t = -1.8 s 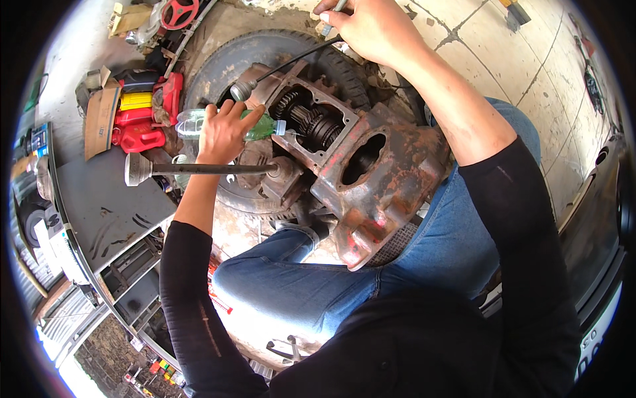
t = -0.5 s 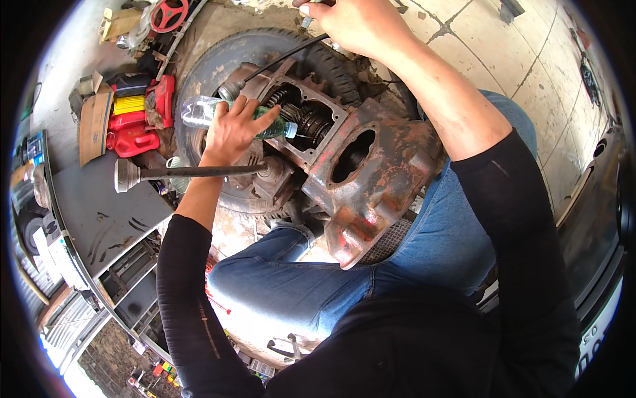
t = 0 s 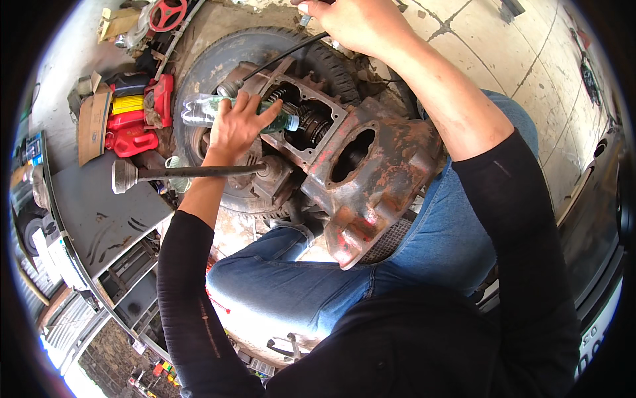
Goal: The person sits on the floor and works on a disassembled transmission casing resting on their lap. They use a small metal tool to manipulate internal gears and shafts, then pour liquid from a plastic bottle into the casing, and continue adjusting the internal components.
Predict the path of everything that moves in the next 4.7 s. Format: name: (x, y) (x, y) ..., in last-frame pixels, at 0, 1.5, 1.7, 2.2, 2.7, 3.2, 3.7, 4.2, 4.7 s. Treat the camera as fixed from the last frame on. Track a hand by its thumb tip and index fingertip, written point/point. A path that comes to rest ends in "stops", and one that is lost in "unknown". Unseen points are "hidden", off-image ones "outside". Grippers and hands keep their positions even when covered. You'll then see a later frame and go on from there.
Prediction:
clear plastic bottle with blue cap and green liquid: (238, 114) (232, 124) (224, 123) (220, 125) (226, 119) (207, 120) (212, 123) (212, 123) (215, 119)
left hand: (252, 116)/(277, 98) (246, 125)/(269, 101) (239, 124)/(261, 99) (238, 122)/(257, 101) (241, 116)/(259, 97) (226, 115)/(243, 93) (228, 119)/(244, 99) (228, 115)/(246, 96) (226, 114)/(247, 92)

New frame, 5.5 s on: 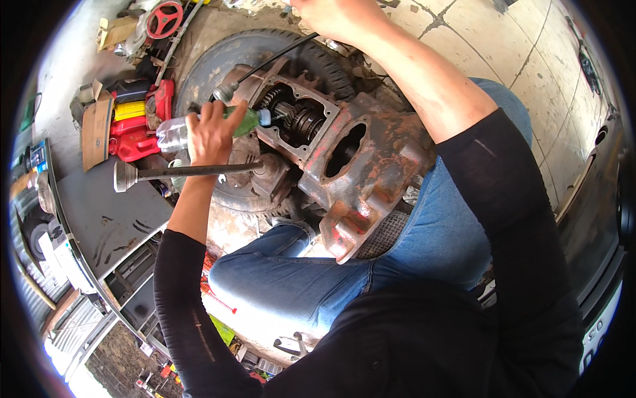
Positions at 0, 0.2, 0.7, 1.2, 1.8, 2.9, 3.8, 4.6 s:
clear plastic bottle with blue cap and green liquid: (213, 127) (222, 125) (237, 122) (238, 118) (242, 118) (225, 123) (223, 135) (198, 124)
small gray-handled brush: (286, 8) (288, 7) (291, 7) outside outside outside outside outside
left hand: (227, 123)/(245, 104) (236, 123)/(258, 102) (249, 125)/(274, 108) (263, 117)/(287, 103) (273, 126)/(294, 110) (247, 128)/(270, 103) (237, 132)/(243, 104) (213, 120)/(189, 112)
right hand: outside/(283, 0) outside/(284, 1) outside outside outside outside outside outside

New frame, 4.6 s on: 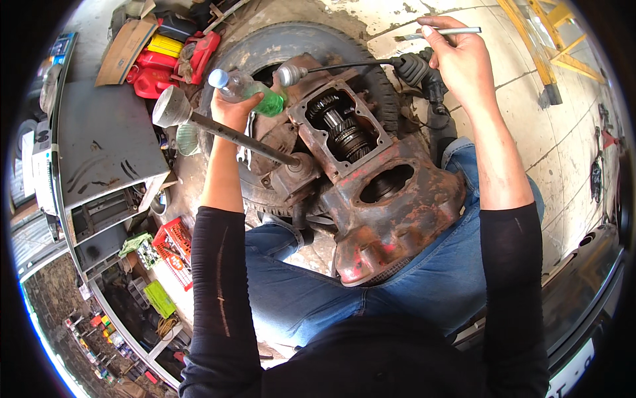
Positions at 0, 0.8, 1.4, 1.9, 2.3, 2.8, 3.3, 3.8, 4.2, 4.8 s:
small gray-handled brush: (437, 33) (391, 101) (372, 135) (368, 140) (370, 134) (387, 89) (404, 56) (405, 50) (411, 53) (405, 52)
left hand: (261, 94)/(239, 75) (287, 163)/(273, 129) (302, 170)/(293, 145) (302, 163)/(297, 147) (303, 161)/(297, 148) (316, 203)/(303, 198) (348, 120)/(338, 116) (346, 125)/(332, 115) (336, 128)/(323, 122) (344, 137)/(328, 127)
right hand: (424, 30)/(419, 23) (381, 96)/(383, 102) (366, 136)/(367, 137) (366, 140)/(364, 139) (366, 139)/(365, 138) (378, 95)/(378, 95) (404, 73)/(405, 72) (410, 72)/(411, 72) (417, 73)/(418, 77) (411, 70)/(413, 77)

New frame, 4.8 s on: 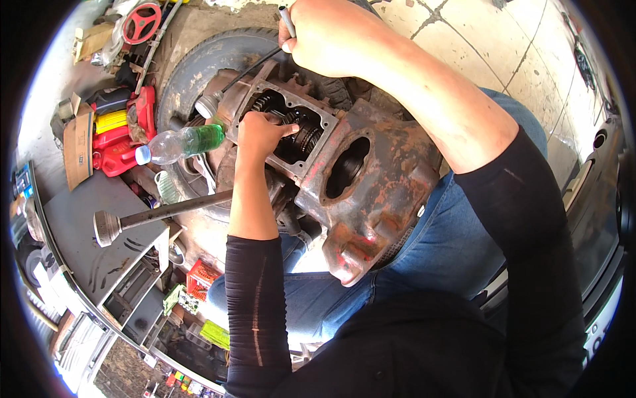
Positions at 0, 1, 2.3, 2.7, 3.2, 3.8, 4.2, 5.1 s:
small gray-handled brush: (288, 24) (283, 28) (291, 27) outside (352, 1) (362, 18) (375, 24) (371, 32)
left hand: (294, 130)/(275, 128) (293, 129)/(278, 122) (302, 139)/(288, 136) (303, 144)/(290, 142) (309, 142)/(297, 138) (315, 190)/(303, 187) (318, 188)/(303, 188) (318, 182)/(305, 160)
right hand: (303, 40)/(315, 44) (299, 42)/(310, 46) (290, 46)/(292, 45) (324, 8)/(326, 6) (335, 3)/(338, 2) (349, 21)/(352, 19) (367, 28)/(372, 27) (362, 32)/(369, 31)

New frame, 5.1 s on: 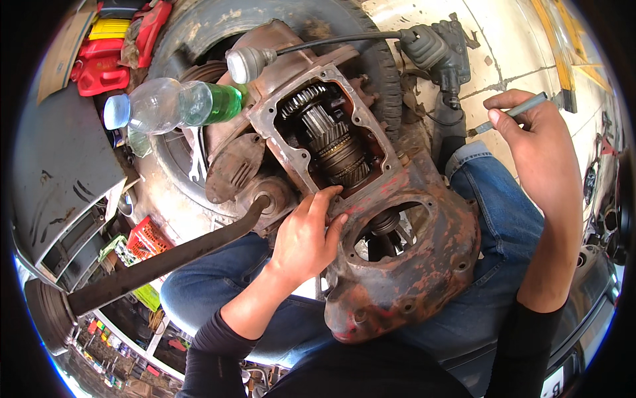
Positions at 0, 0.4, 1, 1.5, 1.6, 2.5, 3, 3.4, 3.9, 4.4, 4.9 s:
small gray-handled brush: (504, 115) (490, 111) (469, 114) (456, 115) (456, 116) (399, 134) (375, 138) (370, 126) (363, 116) hidden hidden
left hand: (342, 219)/(337, 188) (339, 212)/(338, 188) (341, 203)/(339, 183) (342, 203)/(338, 183) (342, 203)/(338, 183) (335, 203)/(332, 183) (335, 203)/(332, 183) (268, 250)/(247, 235) (251, 237)/(228, 220) (258, 222)/(238, 186) (256, 221)/(240, 190)
right hand: (500, 111)/(498, 108) (481, 109)/(478, 105) (458, 112)/(456, 110) (448, 121)/(447, 122) (449, 120)/(447, 123) (397, 137)/(399, 130) (375, 143)/(373, 138) (387, 139)/(380, 130) (384, 128)/(374, 118) (375, 137)/(375, 132) (367, 137)/(370, 137)

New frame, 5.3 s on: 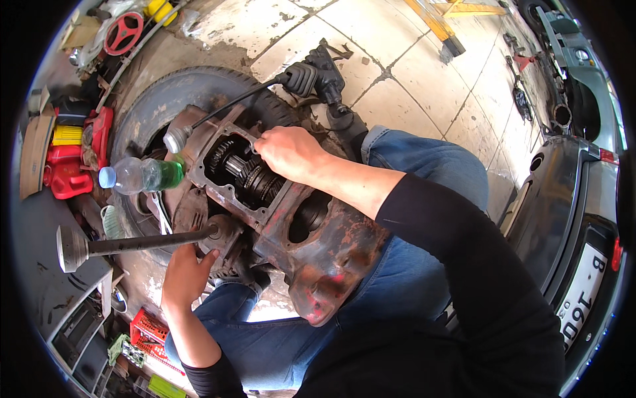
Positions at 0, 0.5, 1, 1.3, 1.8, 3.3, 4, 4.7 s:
left hand: (214, 256)/(195, 232) (217, 257)/(196, 231) (217, 255)/(195, 229) (216, 256)/(196, 231) (216, 255)/(199, 241) (215, 254)/(197, 242) (214, 254)/(197, 241) (198, 261)/(180, 249)
right hand: (267, 156)/(269, 153) (270, 165)/(273, 163) (268, 160)/(271, 160) (268, 159)/(272, 158) (266, 159)/(271, 160) (267, 160)/(272, 159) (269, 159)/(273, 156) (327, 98)/(335, 90)

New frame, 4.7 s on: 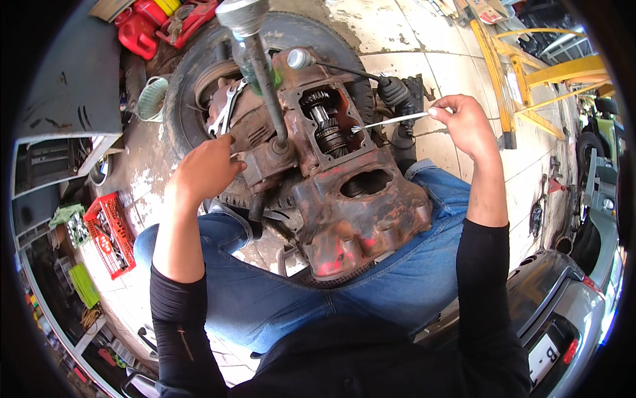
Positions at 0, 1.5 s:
left hand: (240, 165)/(227, 146) (340, 146)/(345, 141)
right hand: (429, 111)/(434, 110) (432, 120)/(433, 126)

